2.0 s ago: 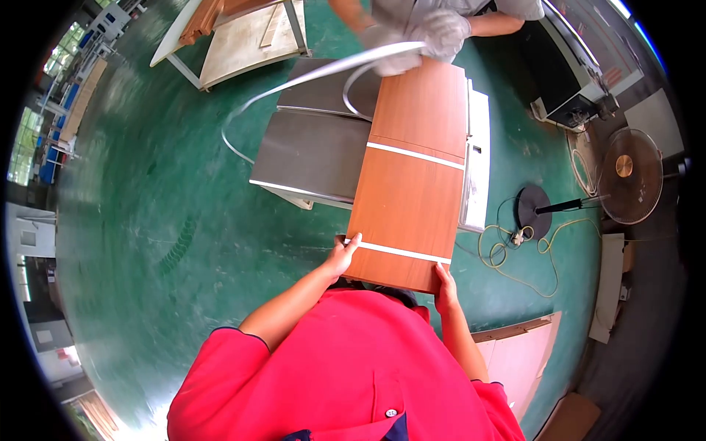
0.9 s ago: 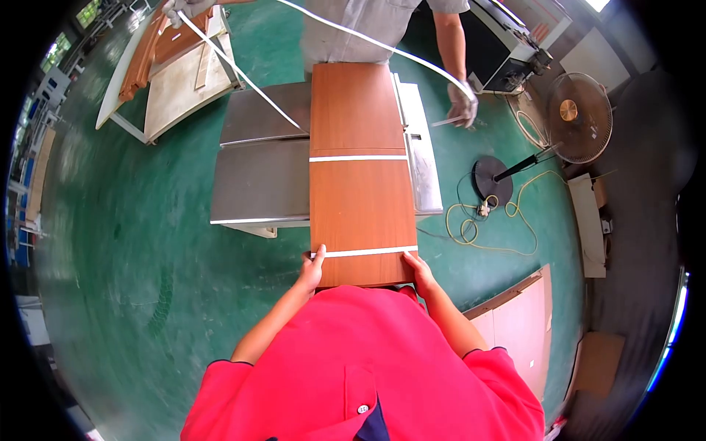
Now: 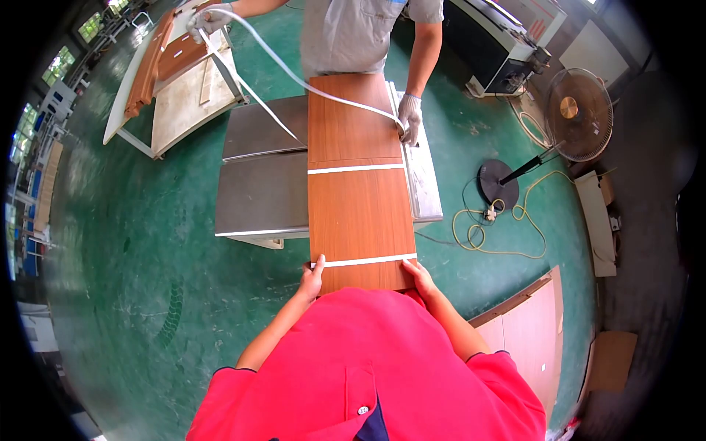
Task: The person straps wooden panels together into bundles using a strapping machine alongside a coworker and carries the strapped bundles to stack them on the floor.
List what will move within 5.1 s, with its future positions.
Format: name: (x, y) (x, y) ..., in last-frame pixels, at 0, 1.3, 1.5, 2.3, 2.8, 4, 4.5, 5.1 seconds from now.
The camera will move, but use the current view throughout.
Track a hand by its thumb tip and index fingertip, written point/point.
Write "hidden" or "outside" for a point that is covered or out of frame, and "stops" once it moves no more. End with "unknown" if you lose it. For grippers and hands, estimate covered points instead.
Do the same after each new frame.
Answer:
strapped bundle of brown wooden panels: (357, 180) (358, 179) (357, 179) (357, 179) (358, 178) (368, 256) stops
left hand: (322, 256)/(316, 258) (322, 257)/(315, 258) (323, 256)/(315, 258) (321, 257)/(318, 258) (323, 258)/(318, 258) (330, 338)/(323, 332) stops
right hand: (406, 261)/(400, 260) (406, 260)/(400, 261) (406, 260)/(400, 260) (405, 262)/(401, 259) (405, 263)/(401, 260) (412, 340)/(407, 334) stops

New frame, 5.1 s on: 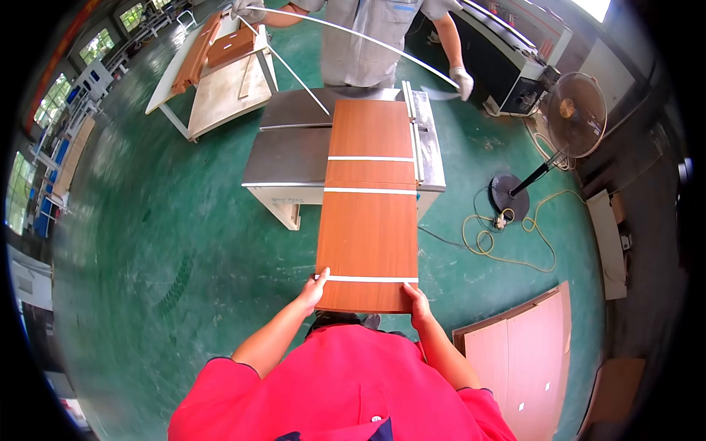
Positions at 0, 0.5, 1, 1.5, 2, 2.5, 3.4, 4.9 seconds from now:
left hand: (327, 269)/(325, 273) (327, 269)/(324, 272) (328, 269)/(324, 272) (328, 269)/(323, 273) (329, 269)/(325, 272) (329, 268)/(324, 273) (327, 270)/(322, 275) (384, 94)/(380, 104)
right hand: (406, 284)/(403, 284) (407, 284)/(404, 285) (407, 284)/(403, 285) (407, 283)/(403, 286) (407, 284)/(403, 286) (407, 283)/(403, 286) (397, 296)/(382, 292) (401, 321)/(399, 316)

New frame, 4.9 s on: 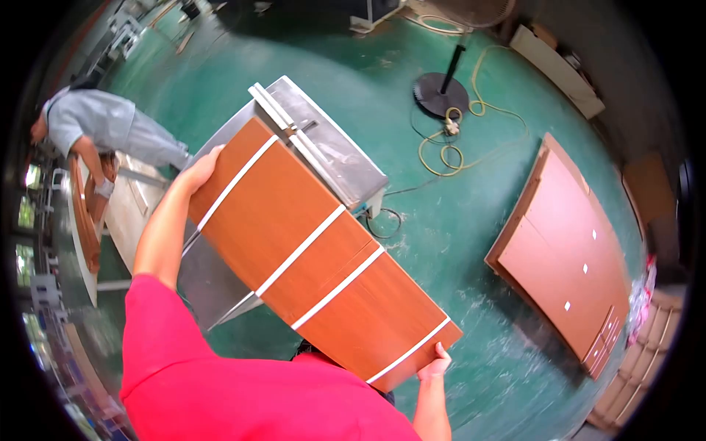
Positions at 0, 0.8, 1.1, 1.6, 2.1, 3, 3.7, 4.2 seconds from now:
strapped bundle of brown wooden panels: (314, 265) (540, 402) (563, 408) (579, 424) (592, 425) (611, 411) (624, 395) (616, 397)
left hand: (228, 142)/(236, 152) (576, 313)/(566, 307) (612, 331)/(602, 326) (619, 381)/(615, 375) (621, 392)/(616, 389) (628, 384)/(624, 384) (626, 389)/(621, 390) (614, 395)/(609, 397)
right hand: (440, 344)/(434, 335) outside/(523, 436) outside outside outside unknown

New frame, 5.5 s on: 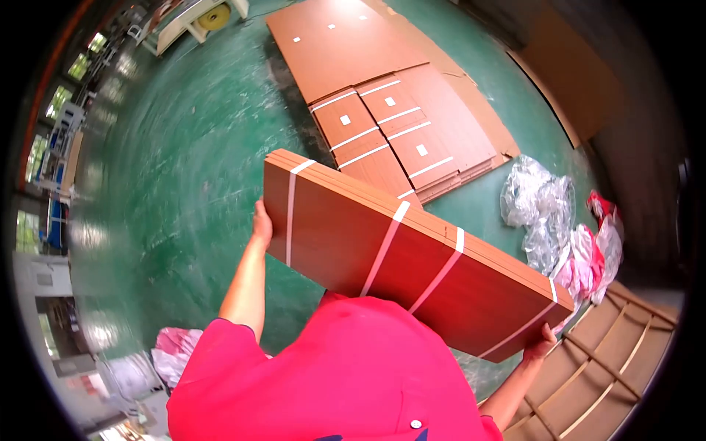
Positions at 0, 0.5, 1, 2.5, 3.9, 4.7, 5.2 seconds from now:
strapped bundle of brown wooden panels: (408, 262) (340, 222) (319, 158) (356, 148) (370, 147) stops
left hand: (258, 200)/(270, 196) (214, 185)/(224, 186) (278, 62)/(279, 74) (340, 93)/(333, 98) (228, 151)/(232, 158) (177, 180)/(179, 185) (154, 169)/(156, 173)
right hand: (546, 326)/(550, 308) (493, 245)/(494, 233) (407, 246)/(413, 249) (408, 189)/(406, 198) (336, 172)/(343, 181) (250, 144)/(252, 147) (216, 132)/(219, 136)

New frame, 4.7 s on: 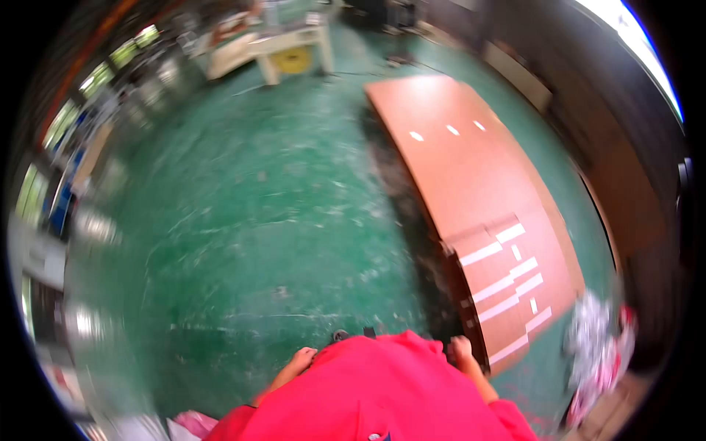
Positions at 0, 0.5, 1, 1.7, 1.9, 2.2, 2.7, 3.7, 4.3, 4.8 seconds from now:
left hand: (314, 349)/(313, 351) (250, 302)/(252, 307) (230, 248)/(231, 250) (213, 102)/(214, 105) (213, 112)/(213, 116) (203, 124)/(204, 128) (204, 85)/(204, 88) (210, 61)/(210, 64) (227, 47)/(227, 49) (221, 54)/(221, 57)
right hand: (449, 339)/(448, 341) (373, 290)/(375, 294) (282, 134)/(283, 136) (284, 114)/(287, 118) (274, 110)/(277, 113) (250, 76)/(250, 77) (242, 70)/(245, 72) (236, 44)/(237, 45) (216, 71)/(216, 74) (231, 57)/(231, 59)

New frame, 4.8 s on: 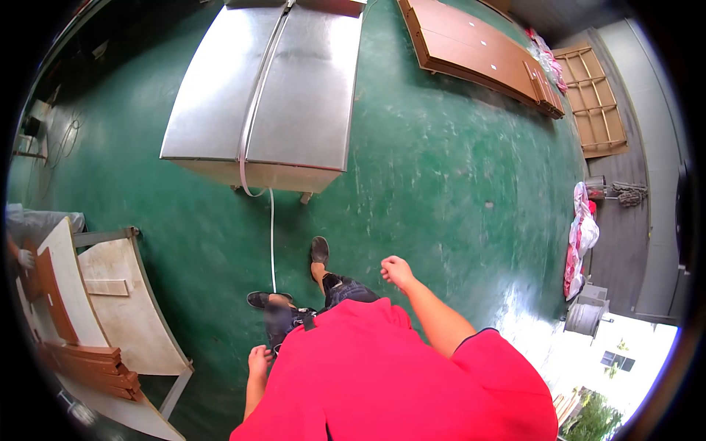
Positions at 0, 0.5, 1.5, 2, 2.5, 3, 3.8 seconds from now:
left hand: (263, 345)/(265, 344) (258, 346)/(259, 341) (213, 384)/(217, 382) (213, 369)/(219, 367) (149, 345)/(154, 344) (135, 352)/(142, 353) (130, 379)/(114, 364)
right hand: (383, 265)/(381, 266) (366, 267)/(366, 267) (262, 272)/(265, 270) (187, 259)/(189, 256) (140, 218)/(144, 217) (158, 216)/(162, 215) (153, 231)/(158, 227)

